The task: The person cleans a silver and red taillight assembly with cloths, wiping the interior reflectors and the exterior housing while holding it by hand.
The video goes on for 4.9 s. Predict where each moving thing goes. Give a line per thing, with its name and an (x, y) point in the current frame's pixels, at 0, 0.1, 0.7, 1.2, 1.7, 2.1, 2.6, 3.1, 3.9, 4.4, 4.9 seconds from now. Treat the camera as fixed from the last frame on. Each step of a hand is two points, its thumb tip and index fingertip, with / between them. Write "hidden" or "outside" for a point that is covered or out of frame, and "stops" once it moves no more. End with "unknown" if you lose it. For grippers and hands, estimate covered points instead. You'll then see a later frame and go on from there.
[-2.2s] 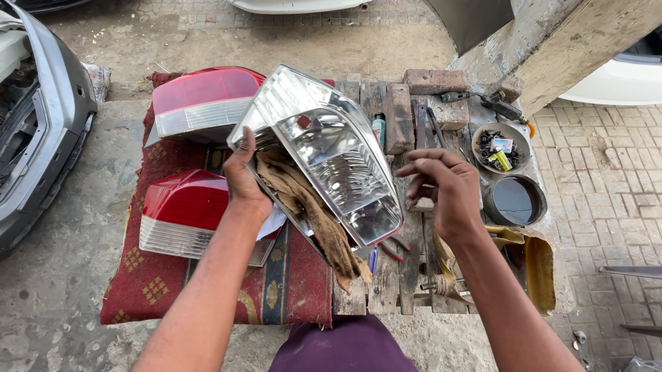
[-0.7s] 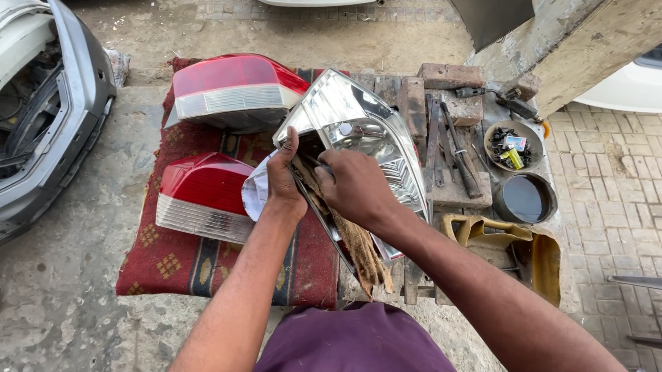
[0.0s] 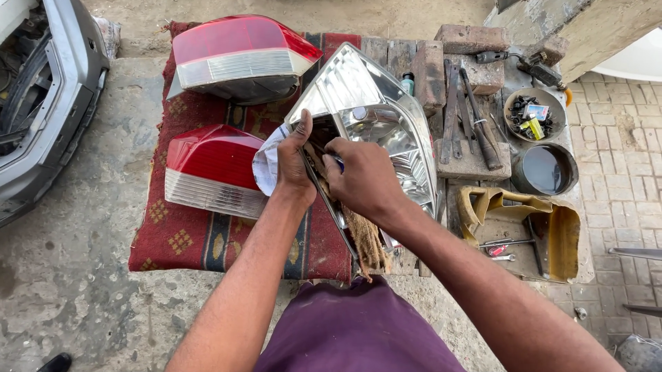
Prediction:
brown rag: (359, 225) (360, 234) (367, 240) (366, 243) (310, 165) (366, 248) (304, 162) stops
blue-handled screwdriver: (335, 161) (328, 158) (329, 155) (333, 158) (317, 157) hidden hidden hidden hidden hidden hidden
left hand: (304, 115)/(323, 128) (306, 118)/(324, 127) (305, 118)/(316, 125) (303, 118)/(318, 128) (300, 124)/(319, 130) (291, 124)/(313, 127) (287, 129)/(310, 126) (287, 132)/(311, 132) stops
right hand: (325, 159)/(323, 153) (326, 162)/(326, 159) (322, 157)/(320, 155) (321, 155)/(320, 154) (324, 166)/(320, 160) (323, 158)/(313, 156) (315, 170)/(313, 162) (317, 178)/(318, 177) (318, 167)/(310, 163) (308, 168)/(307, 159) (309, 177)/(309, 166)

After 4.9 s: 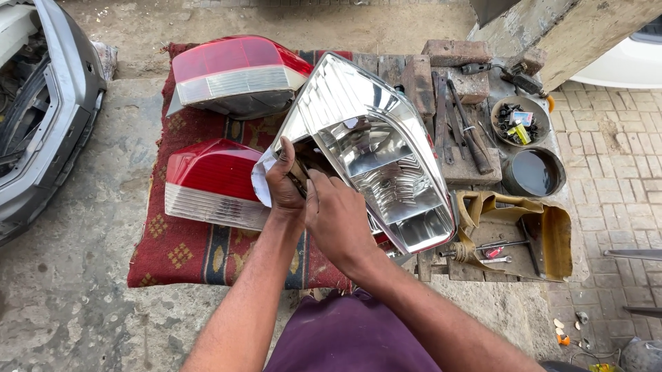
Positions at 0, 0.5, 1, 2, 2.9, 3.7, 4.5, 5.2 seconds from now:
chrome taillight housing: (362, 155) (361, 152) (359, 147) (361, 145) (359, 139) (367, 143) (370, 146) (370, 149)
brown rag: (300, 174) (298, 170) (299, 165) (304, 160) (302, 161) (298, 163) (300, 158) (293, 165)
left hand: (283, 147)/(305, 146) (294, 133)/(302, 147) (284, 137)/(303, 140) (290, 140)/(310, 138) (282, 142)/(304, 140) (278, 145)/(298, 140) (286, 141)/(298, 139) (275, 140)/(299, 137)
right hand: (308, 185)/(308, 175) (316, 187)/(312, 176) (319, 183)/(313, 170) (319, 179)/(320, 159) (309, 168)/(304, 167) (305, 174)/(302, 163) (315, 188)/(310, 171) (298, 168)/(293, 159)

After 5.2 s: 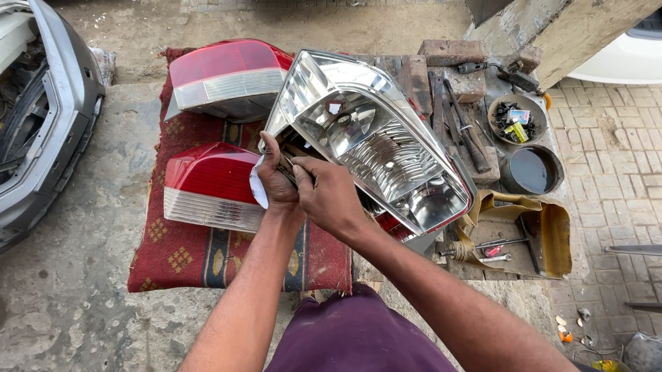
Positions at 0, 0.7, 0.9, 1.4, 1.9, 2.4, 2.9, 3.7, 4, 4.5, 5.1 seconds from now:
chrome taillight housing: (365, 149) (368, 149) (366, 146) (368, 148) (373, 163) (369, 166) (369, 166) (372, 166) (372, 170) (365, 170) (354, 179)
brown rag: (289, 165) (293, 161) (294, 162) (294, 159) (295, 163) (298, 165) (308, 165) (375, 272) (372, 262) (359, 253) (345, 254)
blue-handled screwdriver: hidden hidden (300, 155) (299, 152) (303, 149) (301, 160) (316, 157) hidden hidden hidden hidden
left hand: (270, 141)/(295, 138) (273, 140)/(296, 137) (272, 130)/(297, 133) (277, 135)/(301, 136) (275, 138)/(301, 138) (278, 138)/(308, 141) (272, 138)/(304, 140) (289, 133)/(316, 134) (282, 145)/(311, 144) (284, 151)/(306, 149) (282, 157)/(296, 148)
right hand: (293, 168)/(288, 160) (306, 177)/(302, 166) (308, 177)/(306, 163) (301, 171)/(301, 156) (308, 174)/(307, 159) (308, 180)/(307, 174) (327, 179)/(325, 174) (320, 186)/(316, 174) (321, 191)/(312, 176) (307, 182)/(311, 180) (323, 196)/(328, 206)

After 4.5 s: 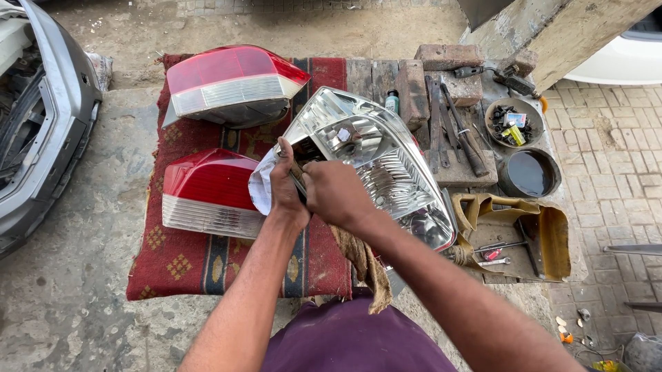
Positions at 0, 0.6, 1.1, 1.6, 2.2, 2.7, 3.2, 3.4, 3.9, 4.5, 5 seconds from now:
chrome taillight housing: (364, 174) (353, 183) (361, 177) (359, 176) (363, 178) (363, 176) (362, 175) (358, 178) (361, 183) (358, 173) (360, 178)
brown rag: (360, 256) (346, 257) (313, 189) (317, 185) (358, 279) (322, 170) (322, 168) (347, 256) (351, 262) (349, 259) (358, 268)
left hand: (283, 156)/(305, 153) (281, 162)/(295, 152) (281, 152)/(308, 150) (283, 152)/(310, 154) (293, 155)/(319, 159) (301, 143)/(326, 154) (305, 146)/(329, 154) (295, 147)/(321, 150) (302, 138)/(328, 149) (294, 149)/(319, 155) (291, 153)/(315, 162)
right hand: (307, 186)/(310, 185) (323, 200)/(328, 209) (328, 207)/(329, 191) (318, 202)/(321, 202) (320, 189)/(319, 184) (325, 188)/(325, 180) (324, 197)/(324, 184) (329, 195)/(321, 180) (334, 193)/(338, 200) (318, 196)/(317, 194) (326, 201)/(324, 203)

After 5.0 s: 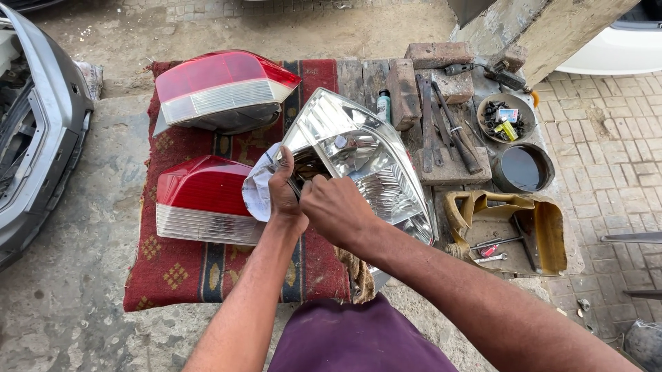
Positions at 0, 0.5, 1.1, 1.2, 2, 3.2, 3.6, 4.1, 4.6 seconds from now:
chrome taillight housing: (355, 178) (353, 172) (350, 164) (352, 165) (359, 173) (364, 177) (364, 180) (368, 179) (370, 176)
brown rag: (355, 269) (323, 186) (324, 171) (325, 175) (321, 175) (316, 177) (314, 180) (310, 177) (309, 168)
left hand: (284, 155)/(308, 163) (288, 145)/(313, 152) (302, 138)/(289, 149) (295, 136)/(295, 147) (284, 136)/(311, 147) (278, 151)/(311, 154) (282, 149)/(314, 155) (286, 153)/(313, 165) (293, 155)/(323, 157)
right hand: (321, 202)/(319, 204) (333, 222)/(329, 201) (345, 208)/(340, 190) (342, 209)/(339, 191) (339, 204)/(336, 181) (323, 207)/(322, 201) (327, 204)/(326, 193) (311, 196)/(309, 183) (305, 181)/(303, 172)

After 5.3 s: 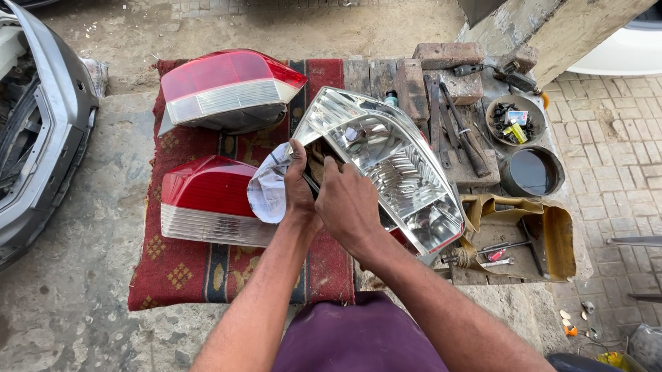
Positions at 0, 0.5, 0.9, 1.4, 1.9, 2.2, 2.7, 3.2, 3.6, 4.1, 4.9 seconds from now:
chrome taillight housing: (373, 172) (365, 161) (373, 161) (376, 163) (380, 163) (379, 164) (371, 170) (373, 166) (380, 165) (373, 164) (365, 159)
brown rag: (318, 160) (313, 168) (312, 162) (308, 169) (305, 167) (305, 168) (302, 168) (304, 169) (307, 164) (303, 164) (306, 160)
left hand: (299, 140)/(328, 142) (279, 151)/(314, 146) (278, 147)/(313, 143) (276, 147)/(309, 143) (281, 147)/(310, 145) (277, 139)/(308, 139) (264, 151)/(289, 143) (276, 157)/(305, 152) (280, 149)/(310, 149) (282, 145)/(311, 144) (279, 145)/(311, 143)
right hand: (330, 179)/(328, 161) (325, 186)/(322, 184) (324, 194)/(316, 180) (309, 189)/(304, 184) (304, 191)/(299, 176) (314, 199)/(310, 167) (319, 202)/(316, 173) (309, 195)/(303, 178) (313, 194)/(313, 167) (315, 195)/(314, 171) (329, 177)/(318, 161)

